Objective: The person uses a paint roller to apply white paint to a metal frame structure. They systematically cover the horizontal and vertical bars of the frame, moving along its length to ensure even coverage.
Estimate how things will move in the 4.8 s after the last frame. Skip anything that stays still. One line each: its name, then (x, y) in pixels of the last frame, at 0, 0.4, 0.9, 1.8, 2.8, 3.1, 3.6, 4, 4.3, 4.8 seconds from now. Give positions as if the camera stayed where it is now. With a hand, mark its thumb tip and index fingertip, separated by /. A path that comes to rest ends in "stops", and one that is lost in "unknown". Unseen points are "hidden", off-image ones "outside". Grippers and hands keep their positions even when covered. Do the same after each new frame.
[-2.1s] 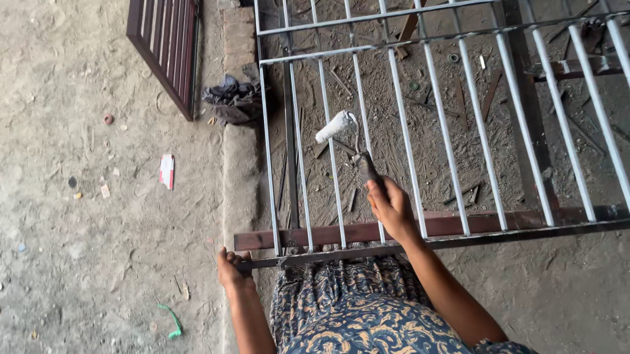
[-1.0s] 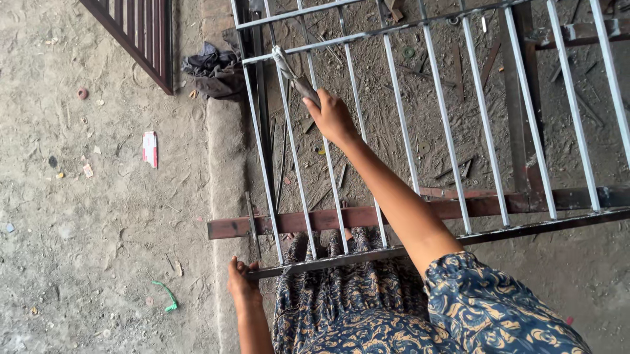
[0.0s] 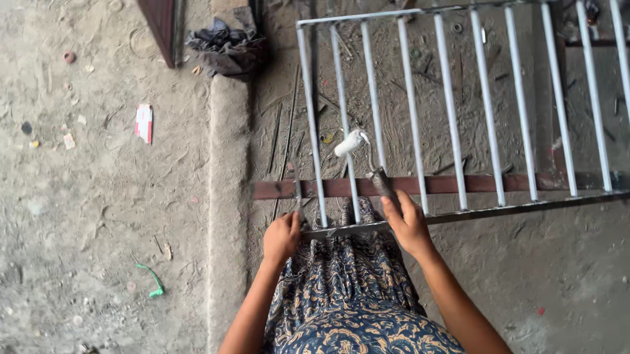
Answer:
small paint roller: (371, 168) (371, 121) (356, 36) (364, 65) (371, 143) (378, 166) (379, 151) (366, 86) (368, 51) (398, 211)
left hand: (295, 213)/(295, 215) (308, 201)/(308, 208) (309, 204)/(310, 209) (310, 210)/(312, 213) (312, 207)/(311, 212) (310, 205)/(310, 209) (311, 197)/(310, 205) (308, 205)/(309, 209) (304, 210)/(305, 215) (313, 210)/(312, 216)
right hand: (384, 200)/(385, 200) (379, 146)/(389, 149) (365, 59)/(380, 63) (375, 87)/(388, 95) (385, 163)/(395, 167) (391, 189)/(397, 193) (392, 172)/(401, 177) (376, 104)/(389, 104) (373, 75)/(375, 83) (419, 235)/(415, 229)

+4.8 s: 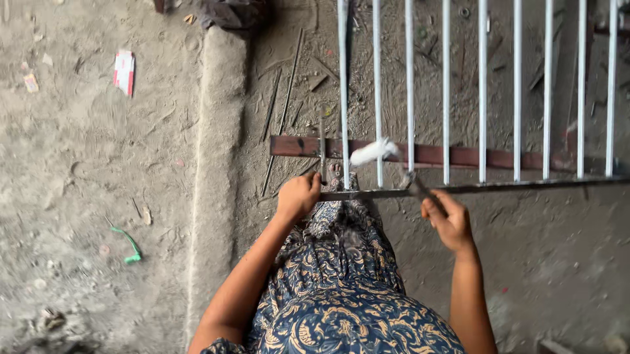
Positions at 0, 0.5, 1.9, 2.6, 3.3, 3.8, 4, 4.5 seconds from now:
small paint roller: (406, 176) (398, 197) (379, 126) (372, 62) (368, 68) (371, 53) (379, 121) (387, 136)
left hand: (317, 175)/(315, 181) (315, 180)/(311, 182) (297, 193)/(290, 217) (292, 193)/(282, 217) (283, 208)/(280, 208) (284, 209)/(281, 207) (286, 208)/(284, 203) (306, 198)/(301, 197)
right hand: (428, 200)/(423, 194) (424, 225)/(428, 215) (393, 152)/(392, 152) (381, 86)/(380, 96) (380, 99)/(379, 107) (382, 81)/(381, 88) (391, 145)/(389, 148) (401, 163)/(398, 163)

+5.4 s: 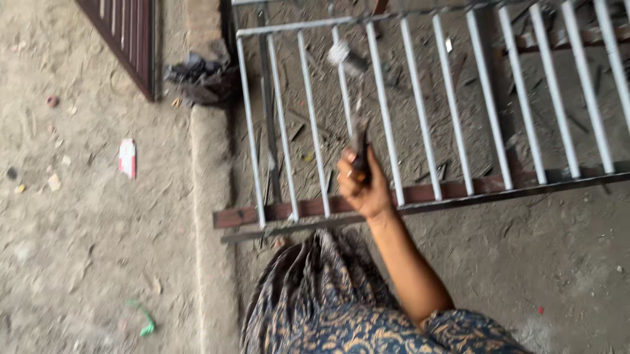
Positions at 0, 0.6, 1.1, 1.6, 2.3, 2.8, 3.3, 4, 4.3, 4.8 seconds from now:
small paint roller: (358, 110) (279, 163) (200, 113) (198, 77) (318, 80) (237, 114) (228, 147) (289, 73) (283, 36) (275, 81)
left hand: (242, 303)/(240, 308) (192, 277)/(191, 281) (142, 266)/(143, 269) (119, 236)/(120, 241) (106, 190)/(109, 195) (93, 113)/(96, 118) (100, 107)/(108, 105) (102, 174)/(107, 167) (97, 177)/(107, 164) (91, 175)/(110, 164)
right hand: (370, 147)/(356, 163) (287, 208)/(281, 200) (205, 174)/(211, 176) (195, 129)/(206, 144) (295, 119)/(286, 119) (211, 138)/(212, 148) (202, 167)/(201, 175) (277, 95)/(290, 107) (274, 59)/(288, 70) (264, 102)/(274, 116)

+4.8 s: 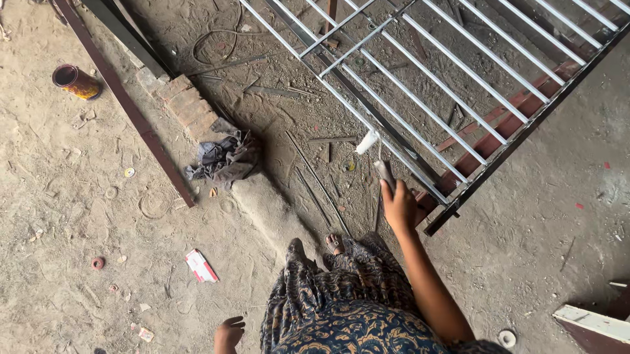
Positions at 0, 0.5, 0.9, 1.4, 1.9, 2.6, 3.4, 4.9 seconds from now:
small paint roller: (379, 161) (375, 162) (379, 160) (377, 160) (379, 154) (346, 120) (343, 154) (345, 138)
left hand: (242, 327)/(247, 308) (240, 317)/(246, 297) (239, 319)/(252, 301) (248, 306)/(241, 306) (248, 309)/(244, 306) (259, 215)/(258, 207) (212, 111)/(198, 97) (274, 116)/(294, 104)
right hand: (382, 181)/(390, 188) (381, 185)/(384, 196) (384, 184)/(383, 192) (385, 183)/(382, 190) (385, 176)/(392, 183) (354, 141)/(363, 142) (343, 169)/(353, 177) (343, 160)/(349, 168)

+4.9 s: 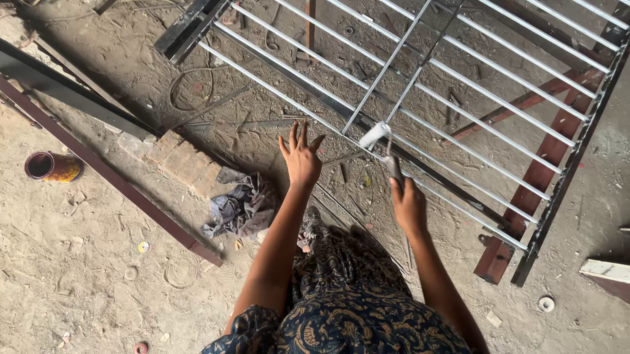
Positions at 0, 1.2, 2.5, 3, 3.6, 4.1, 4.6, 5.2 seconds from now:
small paint roller: (387, 156) (390, 152) (373, 140) (382, 163) (377, 151) (356, 143) (381, 158) (414, 180)
left hand: (306, 155)/(323, 137) (306, 159)/(323, 142) (304, 162)/(319, 146) (304, 161)/(319, 146) (302, 163)/(317, 148) (301, 165)/(315, 152) (302, 166)/(314, 153) (297, 170)/(309, 154)
right hand: (394, 180)/(397, 185) (394, 181)/(403, 180) (376, 171)/(381, 172) (387, 190)/(396, 191) (383, 173)/(392, 175) (362, 166)/(371, 167) (385, 182)/(396, 181) (418, 205)/(429, 206)

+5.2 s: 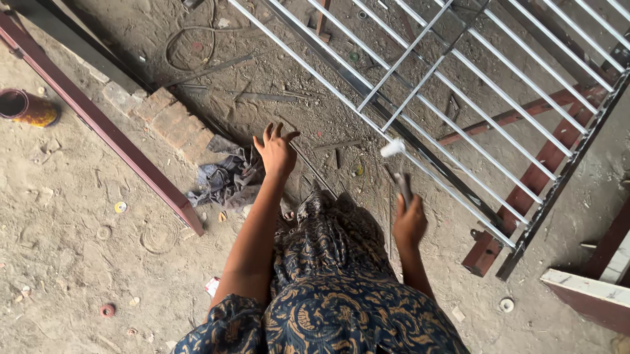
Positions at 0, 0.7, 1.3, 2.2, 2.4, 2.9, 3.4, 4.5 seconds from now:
small paint roller: (400, 170) (416, 135) (408, 128) (395, 101) (387, 98) (400, 108) (395, 84) (403, 83)
left hand: (284, 149)/(298, 133) (304, 145)/(315, 136) (276, 136)/(278, 131) (309, 120)/(306, 117) (296, 112)/(294, 111) (295, 86)/(300, 79) (291, 88)/(298, 81) (296, 80)/(297, 75)
right hand: (401, 195)/(412, 197) (421, 156)/(411, 169) (422, 138)/(422, 152) (416, 109)/(420, 106) (407, 107)/(412, 105) (416, 119)/(424, 109) (414, 98)/(420, 89) (416, 89)/(431, 76)

